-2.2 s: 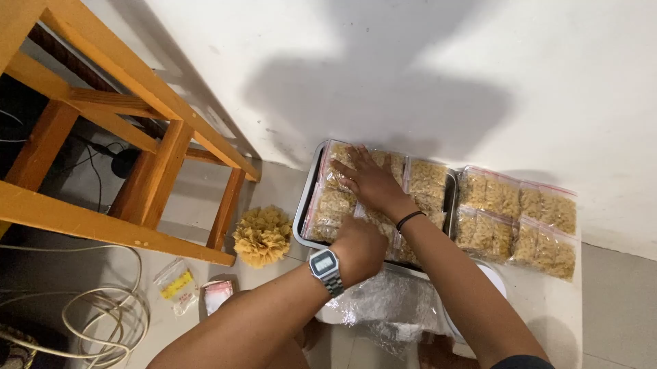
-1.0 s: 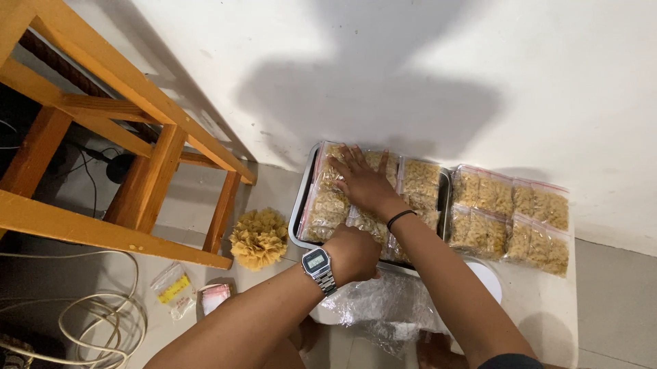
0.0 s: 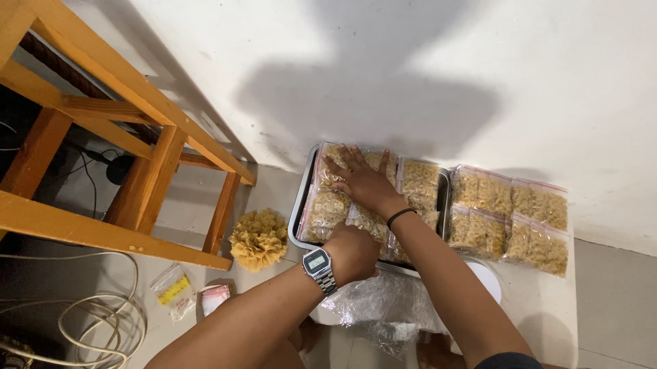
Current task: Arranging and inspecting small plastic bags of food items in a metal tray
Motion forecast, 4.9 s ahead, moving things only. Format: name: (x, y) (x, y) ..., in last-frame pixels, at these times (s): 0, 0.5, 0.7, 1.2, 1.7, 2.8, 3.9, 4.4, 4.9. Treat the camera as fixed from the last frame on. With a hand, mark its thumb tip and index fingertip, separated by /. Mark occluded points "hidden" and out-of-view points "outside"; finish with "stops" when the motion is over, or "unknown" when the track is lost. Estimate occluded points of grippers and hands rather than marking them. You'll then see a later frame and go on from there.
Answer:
zip bag of dry pasta: (480, 191) (480, 191) (480, 191) (480, 191) (480, 191) (476, 194) (479, 215) (500, 223) (489, 212)
left hand: (377, 270)/(364, 257) (383, 273)/(368, 258) (384, 272)/(370, 258) (408, 261)/(399, 252) (424, 278)/(418, 268) (407, 274)/(409, 265) (497, 238)/(489, 178) (518, 236)/(504, 217) (506, 228)/(473, 234)
right hand: (331, 184)/(325, 160) (339, 181)/(331, 159) (371, 184)/(362, 160) (483, 246)/(470, 231) (520, 231)/(504, 215) (498, 219)/(501, 184) (504, 233)/(508, 212) (530, 237)/(560, 190) (529, 233)/(527, 230)

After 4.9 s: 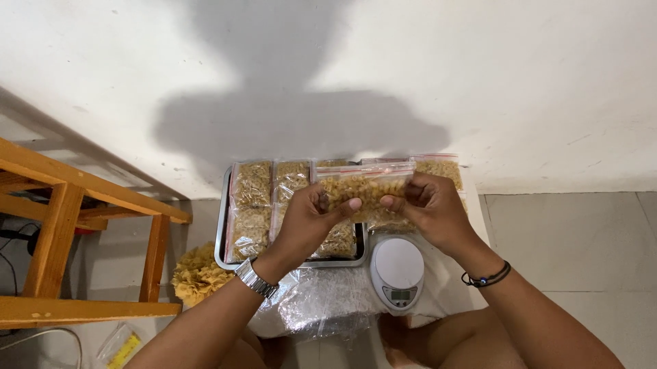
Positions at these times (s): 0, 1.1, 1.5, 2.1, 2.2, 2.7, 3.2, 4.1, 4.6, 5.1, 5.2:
zip bag of dry pasta: (364, 191) (359, 197) (362, 200) (362, 205) (360, 206) (355, 198) (356, 198) stops
left hand: (357, 200)/(335, 212) (351, 211)/(352, 201) (353, 217)/(354, 205) (356, 222)/(342, 230) (366, 218)/(361, 215) (357, 212)/(358, 199) (359, 214)/(360, 197) (358, 215)/(359, 195) (351, 216)/(348, 199) (358, 206)/(362, 202) (361, 206)/(364, 207)
right hand: (388, 199)/(390, 197) (384, 196)/(388, 158) (383, 209)/(385, 195) (369, 215)/(375, 200) (367, 214)/(375, 203) (373, 194)/(381, 201) (384, 188)/(387, 209) (382, 211)/(383, 192) (383, 201)/(390, 205) (373, 207)/(385, 213) (378, 206)/(393, 214)

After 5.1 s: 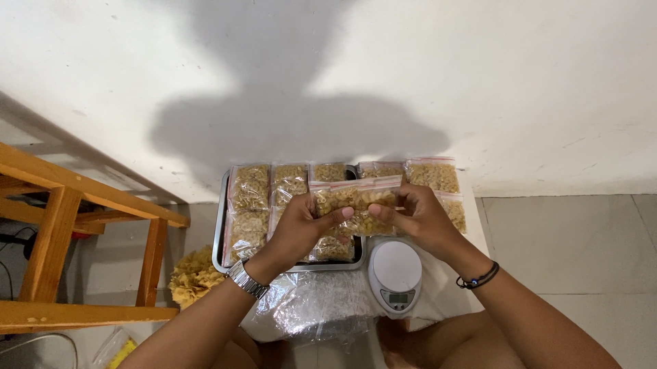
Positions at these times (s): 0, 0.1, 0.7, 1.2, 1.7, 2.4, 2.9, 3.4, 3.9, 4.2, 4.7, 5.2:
zip bag of dry pasta: (355, 205) (356, 205) (359, 208) (352, 203) (364, 210) (360, 209) (356, 219) (358, 223) (349, 221) (331, 222) (320, 222) (308, 229)
left hand: (355, 209)/(359, 205) (359, 209)/(362, 210) (352, 219)/(354, 212) (353, 209)/(355, 196) (337, 195)/(331, 170) (353, 206)/(347, 188) (352, 207)/(344, 204) (368, 210)/(350, 220) (326, 219)/(323, 212) (303, 215)/(303, 204) (292, 213)/(302, 199) (232, 241)/(242, 233)
right hand: (371, 209)/(383, 216) (375, 208)/(391, 216) (378, 206)/(391, 214) (370, 206)/(377, 211) (376, 203)/(377, 206) (374, 201)/(369, 200) (364, 219)/(370, 219) (373, 202)/(379, 221) (357, 215)/(367, 220) (341, 214)/(352, 222) (329, 214)/(337, 214) (302, 224)/(311, 223)

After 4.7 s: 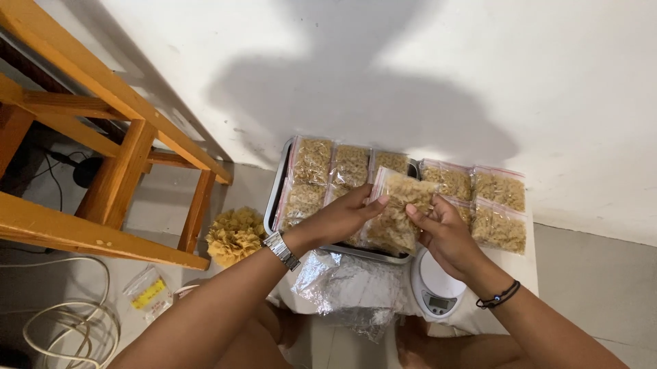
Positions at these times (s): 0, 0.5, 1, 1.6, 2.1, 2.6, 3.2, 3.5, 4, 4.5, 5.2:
zip bag of dry pasta: (398, 212) (372, 215) (314, 204) (303, 203) stops
zip bag of dry pasta: (499, 227) (499, 227) (499, 227) (499, 227) (499, 227) (499, 227) (499, 227) (499, 227) (499, 227) (488, 225) (485, 227)
left hand: (389, 198)/(388, 185) (295, 211)/(303, 205) (293, 220)/(290, 220) (305, 242)/(302, 226) (312, 241)/(302, 230) (327, 231)/(311, 226) (383, 234)/(402, 209) (417, 248)/(435, 227) (456, 250)/(478, 232) (466, 259)/(490, 239) (464, 259)/(489, 241)
right hand: (411, 206)/(416, 208) (371, 210)/(378, 210) (310, 196)/(325, 186) (309, 197)/(314, 173) (298, 211)/(293, 190) (318, 217)/(306, 190) (402, 204)/(390, 189) (474, 240)/(457, 224) (524, 230)/(510, 211) (528, 239)/(520, 211) (515, 238)/(515, 221)

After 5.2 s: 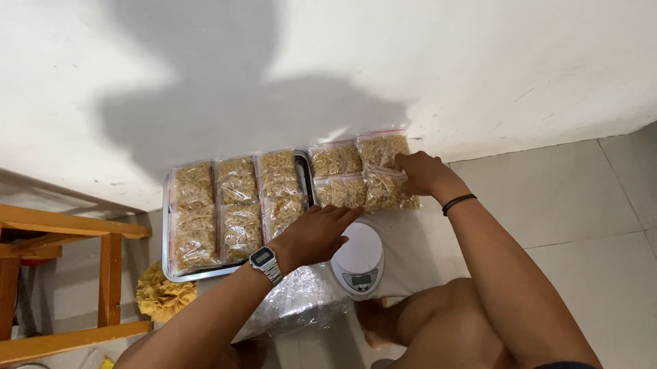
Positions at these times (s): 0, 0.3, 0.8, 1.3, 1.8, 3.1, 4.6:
zip bag of dry pasta: (391, 189) (385, 195) (344, 205) (308, 213) (294, 199) (288, 203) (279, 200)
left hand: (344, 238)/(363, 210) (339, 235)/(355, 207) (316, 220)/(309, 167) (303, 235)/(298, 177) (291, 215)/(271, 216) (283, 216)/(281, 196) (270, 211)/(254, 178)
right hand: (408, 193)/(404, 176) (404, 200)/(407, 193) (356, 218)/(350, 197) (322, 230)/(324, 210) (297, 206)/(296, 151) (304, 214)/(312, 150) (282, 214)/(312, 216)

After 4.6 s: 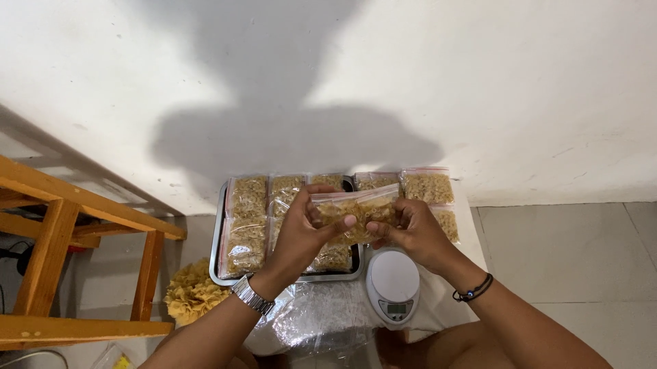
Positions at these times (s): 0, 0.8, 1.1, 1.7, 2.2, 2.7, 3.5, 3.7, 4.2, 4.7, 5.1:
zip bag of dry pasta: (356, 214) (366, 232) (363, 231) (356, 213) (313, 195) (289, 192) stops
left hand: (358, 222)/(334, 192) (357, 227)/(359, 207) (351, 221)/(349, 208) (314, 243)/(306, 213) (293, 273)/(292, 263) (290, 272)/(288, 263) (299, 270)/(295, 258) (300, 273)/(296, 259) (304, 270)/(299, 257) (309, 265)/(310, 247) (321, 252)/(338, 223)
right hand: (358, 227)/(384, 232) (361, 212)/(385, 226) (354, 223)/(379, 226) (350, 210)/(361, 210) (299, 186)/(316, 176) (284, 197)/(293, 173) (285, 202)/(279, 183) (283, 203)/(277, 184) (281, 207)/(276, 190) (285, 208)/(276, 190) (314, 207)/(299, 183)

